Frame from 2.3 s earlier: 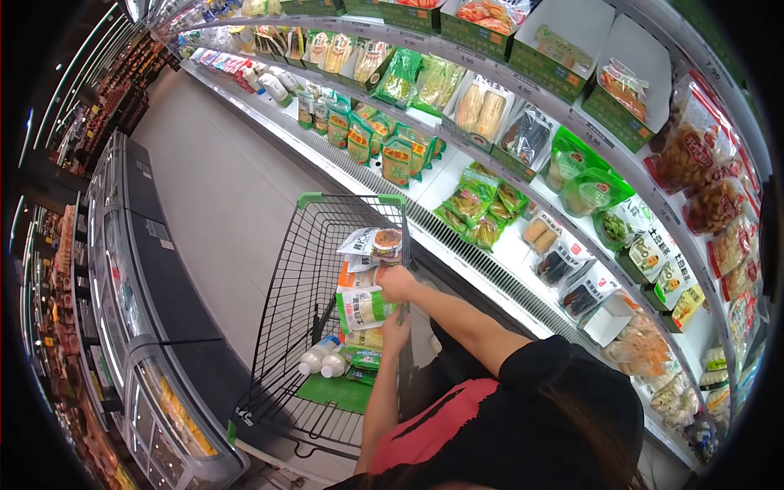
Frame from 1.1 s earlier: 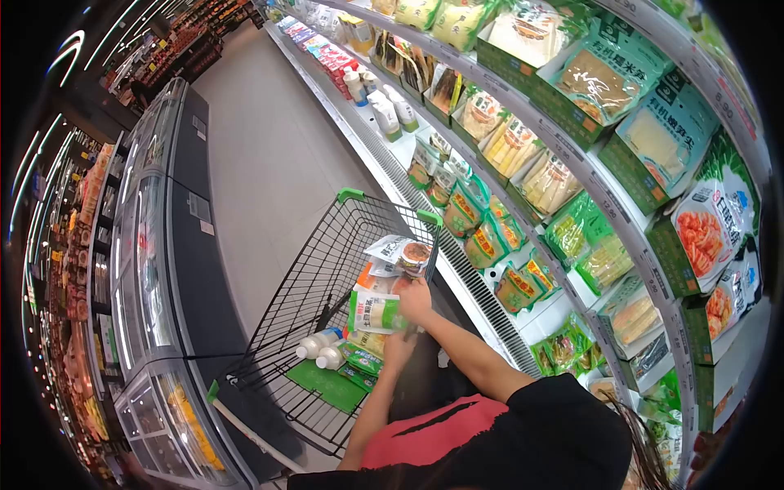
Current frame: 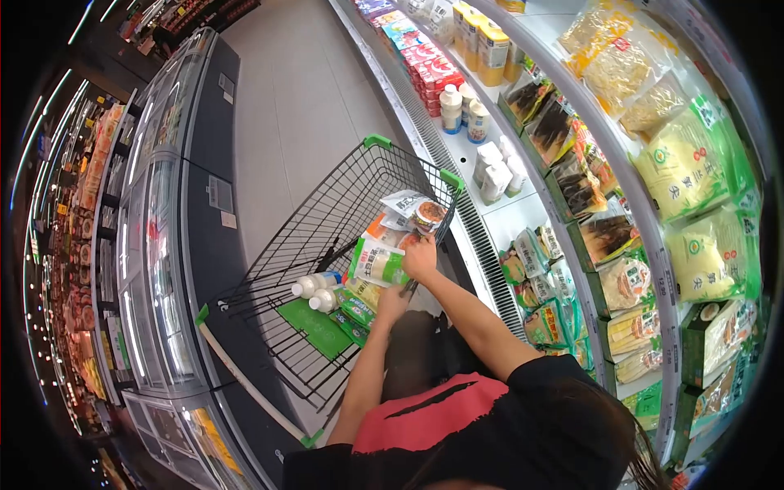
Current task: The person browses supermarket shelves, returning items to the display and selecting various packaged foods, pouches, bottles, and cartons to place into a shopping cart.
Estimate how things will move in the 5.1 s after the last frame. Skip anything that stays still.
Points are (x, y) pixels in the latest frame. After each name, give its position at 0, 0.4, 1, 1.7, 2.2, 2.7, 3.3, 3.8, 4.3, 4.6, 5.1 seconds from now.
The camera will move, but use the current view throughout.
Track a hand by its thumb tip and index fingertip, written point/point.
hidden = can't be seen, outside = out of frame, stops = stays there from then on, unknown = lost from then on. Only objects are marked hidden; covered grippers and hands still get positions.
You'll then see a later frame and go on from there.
black wire shopping cart with green corners: (337, 279) (318, 229) (313, 172) (318, 146) (300, 149) stops
yellow bottle with white cap: (492, 53) (492, 53) (492, 53) (492, 53) (490, 56) (471, 60) (319, 65) (287, 128) (293, 138) stops
left hand: (411, 292)/(407, 288) (382, 221)/(380, 219) (353, 168)/(350, 170) (348, 147)/(345, 122) (467, 58)/(469, 41) (452, 51)/(464, 35) (308, 61)/(307, 46) (288, 120)/(277, 118) (290, 126)/(275, 126) (308, 99)/(302, 95) (441, 20)/(444, 9)
right hand: (409, 254)/(412, 251) (380, 191)/(383, 192) (356, 145)/(358, 145) (458, 64)/(471, 64) (478, 43)/(503, 38) (453, 54)/(473, 42) (312, 60)/(314, 47) (283, 116)/(290, 110) (286, 132)/(295, 129) (304, 90)/(306, 92) (460, 32)/(490, 33)

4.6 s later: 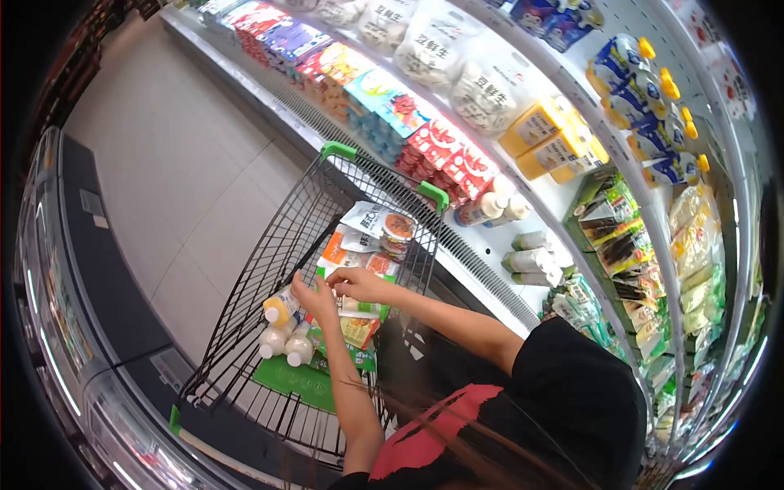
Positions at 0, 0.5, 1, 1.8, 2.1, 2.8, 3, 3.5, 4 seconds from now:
black wire shopping cart with green corners: (312, 306) (312, 306) (312, 306) (312, 306) (312, 306) (302, 338) (303, 340) (290, 328) (213, 276)
yellow bottle with white cap: (549, 154) (566, 149) (546, 170) (304, 317) (288, 325) stops
left hand: (316, 277)/(296, 271) (570, 155)/(572, 132) (556, 181)/(538, 146) (324, 328)/(290, 309) (301, 325)/(271, 324) (324, 327)/(300, 329) (405, 379)/(385, 367) (386, 375)/(378, 369) (297, 304)/(292, 300)
right hand: (336, 289)/(330, 283) (562, 153)/(588, 153) (558, 171)/(571, 157) (319, 327)/(296, 304) (300, 322)/(279, 307) (383, 363)/(387, 348) (402, 378)/(400, 359) (390, 361)/(386, 344) (294, 286)/(293, 270)

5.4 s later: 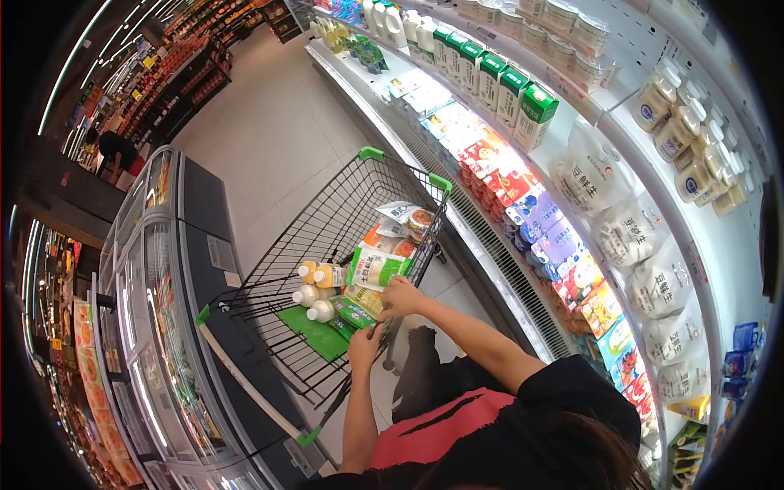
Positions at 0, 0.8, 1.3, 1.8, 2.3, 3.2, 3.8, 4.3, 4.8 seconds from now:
black wire shopping cart with green corners: (333, 279) (298, 190) (301, 155) (315, 137) stops
green and white milk carton: (533, 118) (533, 118) (533, 118) (533, 118) (533, 122) (421, 131) (492, 112) (537, 103) (536, 95)
left hand: (383, 326)/(375, 332) (319, 224)/(324, 231) (311, 207)/(311, 212) (452, 117)/(469, 108) (511, 118)/(513, 91) (415, 86)/(426, 90) (473, 101)/(469, 79) (510, 98)/(512, 74) (475, 46)/(482, 31)
right hand: (382, 320)/(391, 307) (324, 222)/(332, 215) (331, 166)/(335, 163) (511, 113)/(541, 123) (512, 90)/(532, 87) (424, 101)/(444, 108) (472, 108)/(499, 100) (519, 108)/(545, 95) (519, 81)/(550, 82)

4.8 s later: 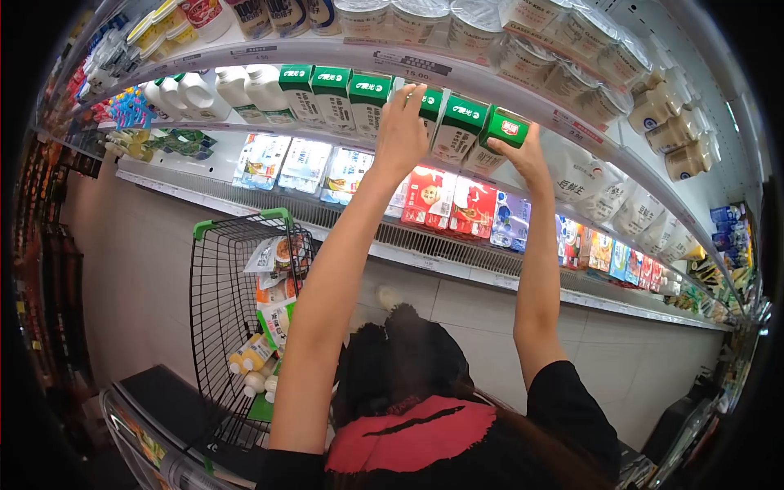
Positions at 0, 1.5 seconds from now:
green and white milk carton: (500, 137) (513, 125)
left hand: (421, 116)/(425, 86) (336, 75)/(333, 59)
right hand: (492, 140)/(516, 118) (459, 104)/(471, 89)

